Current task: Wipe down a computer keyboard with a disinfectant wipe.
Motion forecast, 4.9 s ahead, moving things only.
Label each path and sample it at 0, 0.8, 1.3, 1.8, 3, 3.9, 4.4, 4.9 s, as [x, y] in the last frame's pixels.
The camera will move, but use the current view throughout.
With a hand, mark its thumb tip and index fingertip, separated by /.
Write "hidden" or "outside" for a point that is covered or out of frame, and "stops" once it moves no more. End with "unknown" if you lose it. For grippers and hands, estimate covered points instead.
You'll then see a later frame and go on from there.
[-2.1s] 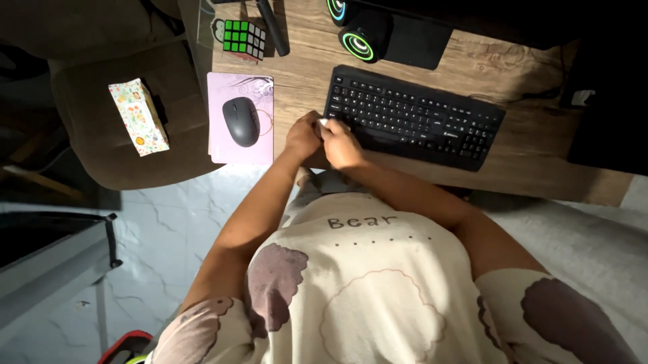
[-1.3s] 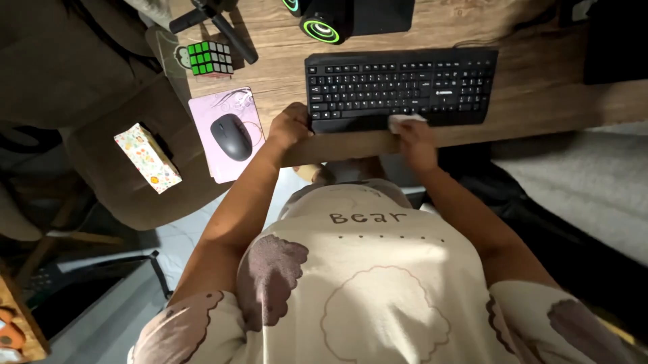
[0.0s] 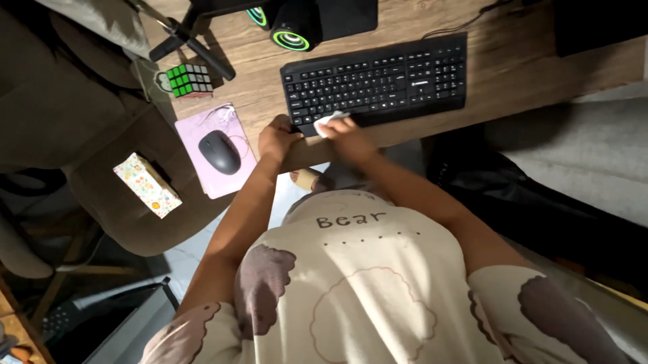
small crumpled white wipe: [328, 123] [464, 92] [335, 103] [454, 106] [411, 91] [362, 81] [298, 83] [439, 52]
left hand: [300, 137]/[289, 130] [302, 122]/[291, 118] [297, 118]/[293, 115] [291, 122]/[287, 120] [288, 126]/[283, 124] [297, 130]/[291, 128] stops
right hand: [333, 140]/[318, 127] [461, 104]/[454, 93] [338, 123]/[329, 118] [459, 116]/[451, 115] [417, 92]/[414, 88] [362, 96]/[348, 75] [313, 91]/[290, 80] [451, 67]/[442, 42]

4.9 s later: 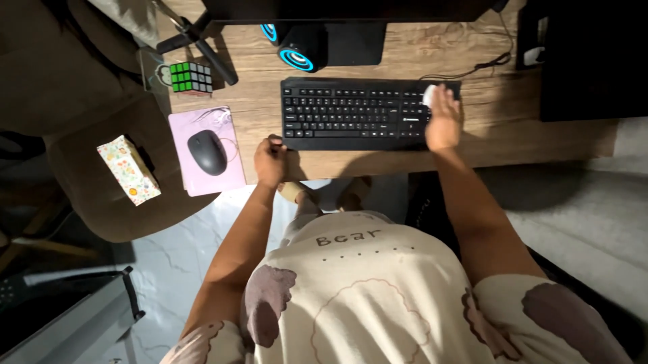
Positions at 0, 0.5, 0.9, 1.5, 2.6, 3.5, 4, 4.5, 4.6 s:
small crumpled white wipe: [431, 96] [421, 112] [353, 98] [308, 96] [451, 92] [423, 118] [284, 167] [248, 153] [244, 152]
left hand: [284, 147]/[279, 144] [279, 144]/[273, 143] [281, 147]/[276, 144] [284, 146]/[280, 142] [291, 149]/[288, 146] [285, 149]/[280, 142] [262, 163]/[264, 159] [244, 162]/[230, 155] [246, 165]/[228, 158]
right hand: [440, 112]/[435, 87] [419, 129]/[425, 104] [349, 116]/[340, 89] [313, 114]/[292, 98] [458, 107]/[449, 85] [435, 110]/[425, 103] [286, 162]/[280, 159] stops

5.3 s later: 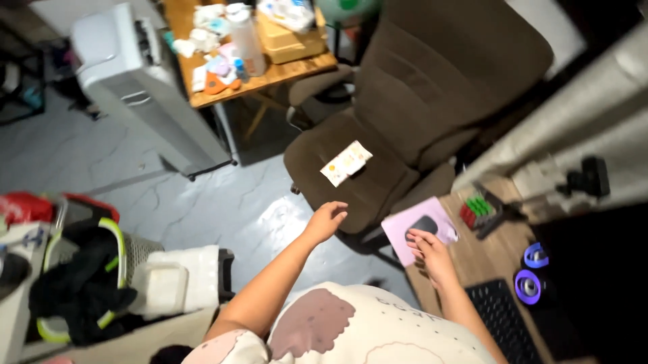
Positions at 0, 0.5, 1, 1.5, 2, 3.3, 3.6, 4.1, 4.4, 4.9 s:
large white paper tissue: hidden hidden hidden hidden hidden [379, 148] [416, 205] [459, 305] outside outside
left hand: [345, 216]/[345, 208] [285, 193]/[284, 185] [283, 136]/[284, 127] [296, 82]/[297, 70] [326, 3]/outside [412, 137]/[412, 137] [425, 159]/[430, 169] [454, 280]/[488, 274] [476, 326]/[495, 331] [532, 360]/outside
right hand: [418, 239]/[410, 233] [347, 173]/[340, 170] [332, 125]/[327, 121] [338, 97]/[333, 92] [357, 100]/[351, 93] [400, 166]/[416, 156] [430, 235]/[433, 230] [457, 334]/[461, 327] outside outside

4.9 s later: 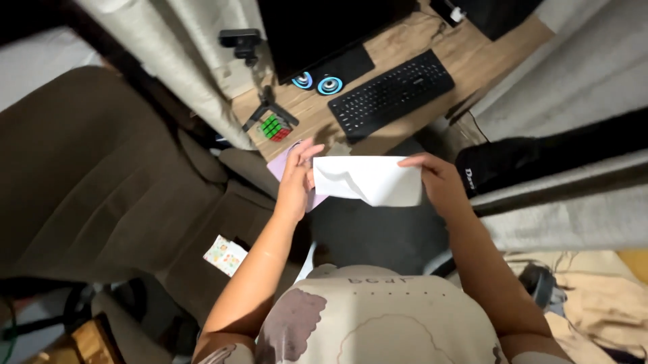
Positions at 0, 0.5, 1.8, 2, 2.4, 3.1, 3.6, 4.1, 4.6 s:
large white paper tissue: [368, 180] [359, 174] [393, 132] [412, 102] [387, 103] [319, 142] [366, 100] [322, 138] [328, 135]
left hand: [308, 161]/[311, 139] [327, 177]/[330, 155] [338, 176]/[325, 167] [345, 181]/[312, 169] [354, 180]/[312, 164] [356, 185]/[314, 165] stops
right hand: [420, 171]/[403, 168] [392, 172]/[386, 150] [409, 139]/[393, 125] [417, 119]/[400, 91] [382, 124]/[374, 101] [326, 164]/[305, 151] [372, 125]/[355, 108] [326, 158]/[308, 144] [340, 155]/[320, 146]

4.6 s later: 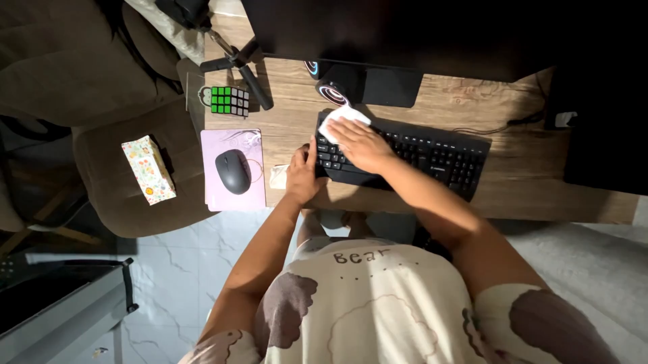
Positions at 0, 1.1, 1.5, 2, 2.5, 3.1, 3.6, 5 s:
large white paper tissue: [343, 123] [336, 122] [409, 134] [395, 132] [348, 126] [404, 130] [380, 126] [448, 132]
left hand: [326, 183]/[311, 137] [323, 181]/[308, 136] [324, 183]/[302, 138] [354, 190]/[314, 151] [353, 190]/[319, 150] [354, 187]/[319, 147] stops
right hand: [339, 148]/[328, 125] [335, 145]/[321, 123] [403, 161]/[394, 138] [388, 159]/[377, 139] [346, 152]/[331, 133] [395, 158]/[385, 135] [376, 155]/[361, 134] [434, 155]/[429, 130]

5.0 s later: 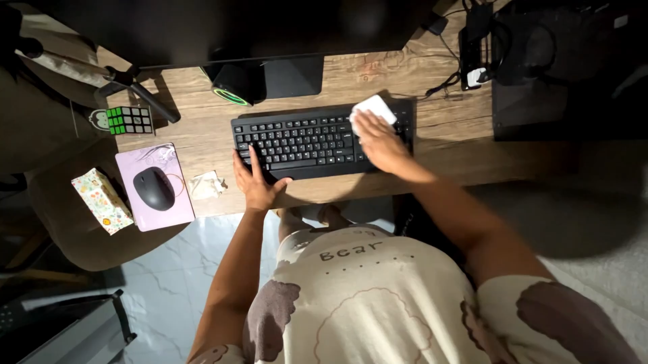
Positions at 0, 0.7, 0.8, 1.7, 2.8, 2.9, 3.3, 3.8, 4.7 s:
large white paper tissue: [373, 114] [406, 110] [412, 111] [407, 118] [250, 136] [249, 137] [271, 143] [297, 125] [278, 163]
left hand: [292, 181]/[249, 148] [293, 181]/[248, 148] [293, 181]/[249, 148] [292, 180]/[247, 148] [280, 184]/[242, 154] [279, 185]/[239, 155] [280, 188]/[240, 152] [264, 183]/[237, 151] [253, 181]/[254, 159]
right hand: [363, 140]/[354, 115] [401, 133]/[392, 107] [402, 133]/[399, 109] [392, 133]/[391, 119] [240, 152]/[235, 140] [239, 149]/[233, 140] [286, 125]/[267, 123] [296, 136]/[294, 123] [289, 165]/[287, 155]

